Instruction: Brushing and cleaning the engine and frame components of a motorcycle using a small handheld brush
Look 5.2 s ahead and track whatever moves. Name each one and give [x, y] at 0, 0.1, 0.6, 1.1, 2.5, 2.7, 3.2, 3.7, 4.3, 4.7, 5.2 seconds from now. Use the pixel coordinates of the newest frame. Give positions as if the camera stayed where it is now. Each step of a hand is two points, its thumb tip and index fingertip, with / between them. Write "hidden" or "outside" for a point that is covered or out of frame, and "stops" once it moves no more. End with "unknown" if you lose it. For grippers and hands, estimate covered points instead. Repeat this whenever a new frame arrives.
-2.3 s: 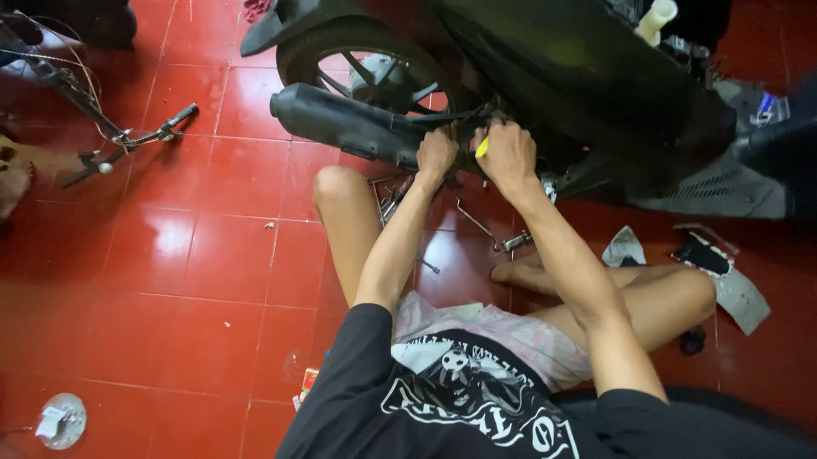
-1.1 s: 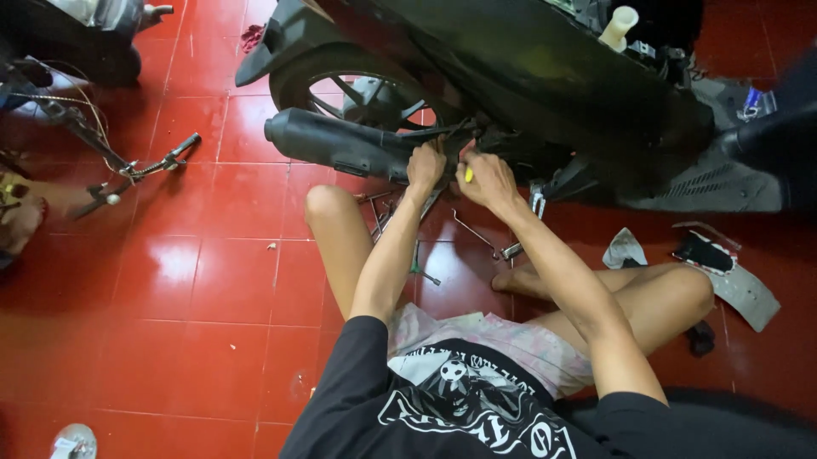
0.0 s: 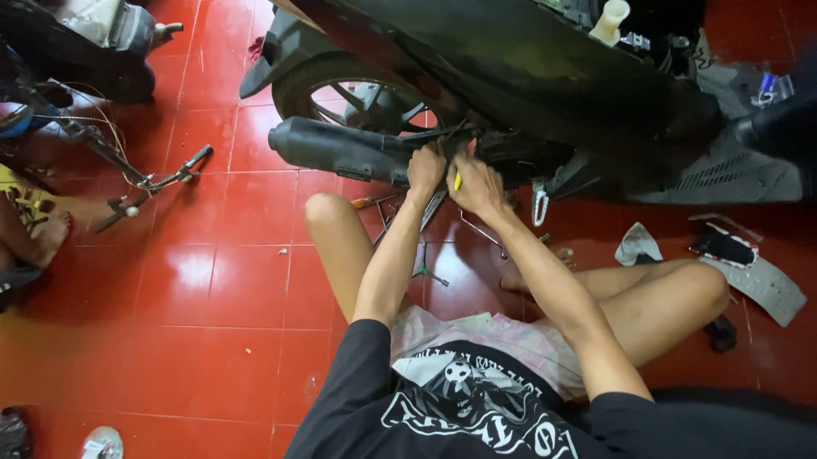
small yellow-handled brush: [461, 175] [469, 160] [468, 163] [470, 174] [544, 172] [536, 174] [537, 163] [541, 175] [487, 176] [482, 168] [532, 173]
right hand: [453, 170]/[457, 165] [464, 151]/[467, 144] [465, 165]/[469, 155] [468, 180]/[469, 169] [540, 152]/[534, 159] [529, 168]/[524, 174] [527, 148]/[521, 157] [539, 158]/[533, 162] [470, 172]/[473, 173] [470, 174]/[475, 174] [525, 152]/[527, 159]

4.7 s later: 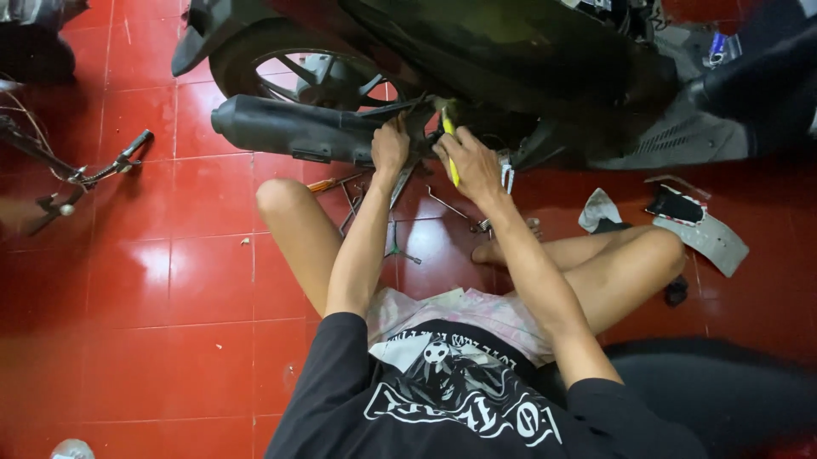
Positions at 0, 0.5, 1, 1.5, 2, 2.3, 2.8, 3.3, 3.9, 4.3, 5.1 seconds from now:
small yellow-handled brush: [449, 143] [500, 145] [488, 150] [459, 138] [436, 162] [445, 134] [446, 164] [425, 173] [442, 147] [439, 149] [420, 174]
right hand: [437, 150]/[442, 149] [492, 124]/[495, 131] [475, 143]/[476, 147] [445, 136]/[448, 134] [416, 156]/[424, 153] [431, 133]/[436, 127] [428, 159]/[435, 160] [420, 171]/[423, 169] [431, 137]/[431, 138] [429, 141]/[430, 146] [413, 172]/[417, 170]

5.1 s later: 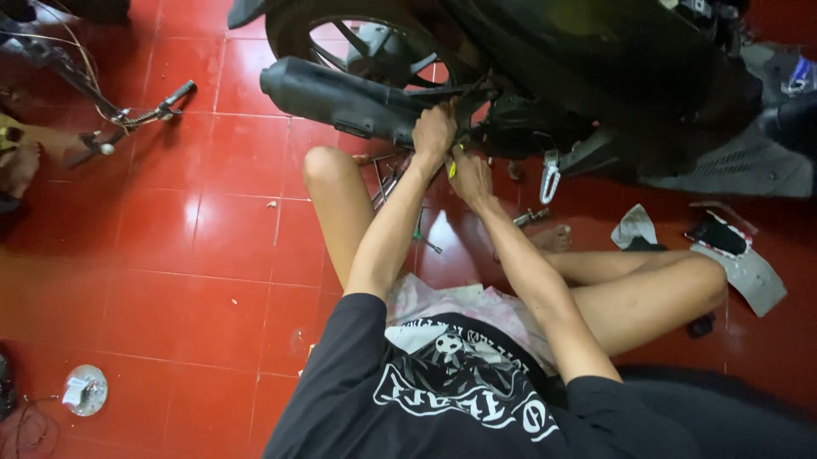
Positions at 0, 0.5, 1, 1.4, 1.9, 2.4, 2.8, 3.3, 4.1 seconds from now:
small yellow-handled brush: [454, 163] [455, 166] [462, 161] [469, 157] [486, 132] [505, 127] [498, 129] [503, 137] [492, 134]
right hand: [449, 160]/[452, 158] [447, 163]/[454, 167] [452, 156]/[458, 157] [459, 149]/[464, 152] [473, 123]/[475, 122] [492, 106]/[494, 111] [489, 107]/[495, 116] [491, 128]/[494, 130] [477, 125]/[480, 126]

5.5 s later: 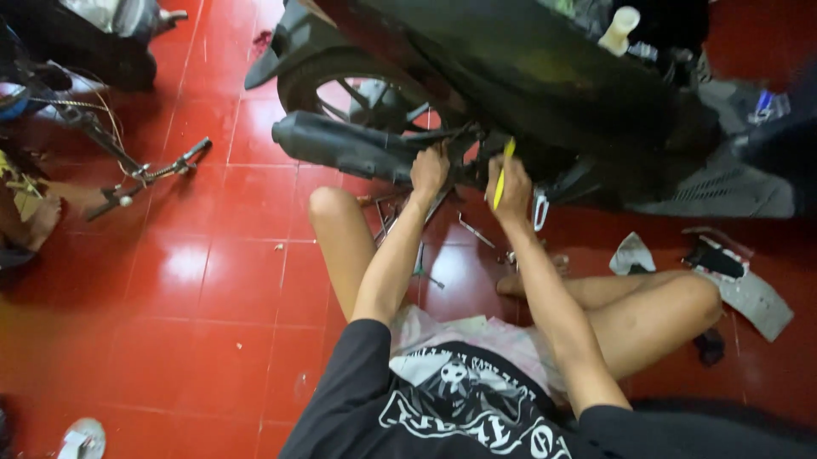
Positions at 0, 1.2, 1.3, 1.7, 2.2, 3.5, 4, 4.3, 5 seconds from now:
small yellow-handled brush: [502, 175] [488, 152] [500, 151] [495, 157] [483, 155] [466, 156] [481, 154] [481, 150] [470, 158]
right hand: [491, 161]/[494, 163] [469, 136]/[479, 131] [483, 133]/[485, 135] [485, 137]/[486, 137] [475, 137]/[479, 131] [464, 162]/[462, 151] [473, 153]/[475, 148] [468, 137]/[473, 131] [459, 159]/[463, 155]

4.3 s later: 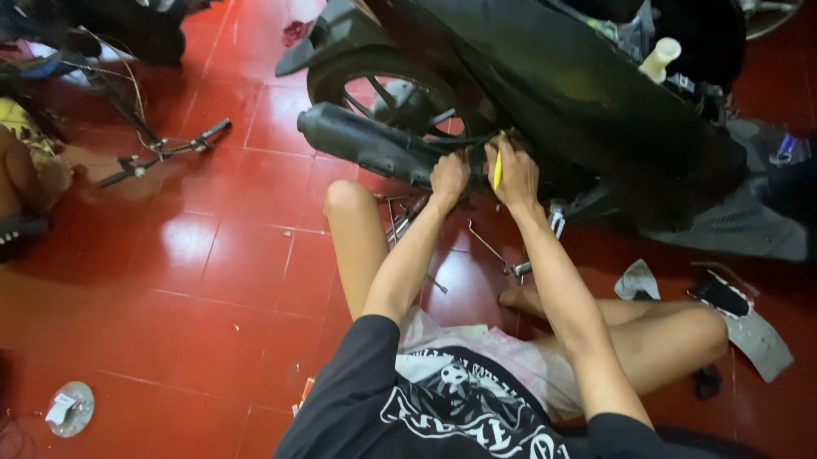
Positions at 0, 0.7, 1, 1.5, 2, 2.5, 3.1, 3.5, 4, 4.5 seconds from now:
small yellow-handled brush: [499, 163] [487, 170] [495, 163] [484, 171] [490, 166] [485, 154] [472, 140] [491, 150] [494, 162] [479, 156]
right hand: [488, 149]/[493, 144] [476, 169]/[480, 166] [486, 153]/[490, 148] [472, 171]/[476, 168] [478, 164]/[482, 164] [472, 151]/[481, 146] [462, 134]/[472, 132] [477, 149]/[487, 152] [482, 149]/[486, 147] [468, 152]/[472, 150]

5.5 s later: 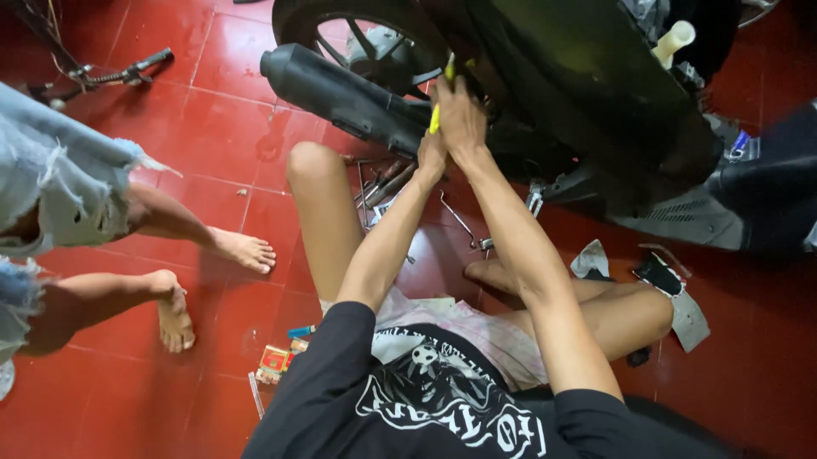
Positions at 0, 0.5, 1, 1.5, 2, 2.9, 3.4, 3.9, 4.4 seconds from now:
small yellow-handled brush: [440, 99] [480, 135] [477, 131] [468, 121] [472, 119] [466, 118] [465, 109] [465, 118] [478, 127]
right hand: [440, 99]/[444, 91] [471, 126]/[477, 124] [470, 111]/[473, 111] [459, 113]/[463, 116] [462, 111]/[467, 118] [454, 114]/[460, 114] [456, 100]/[461, 96] [454, 112]/[461, 112] [466, 110]/[471, 112]

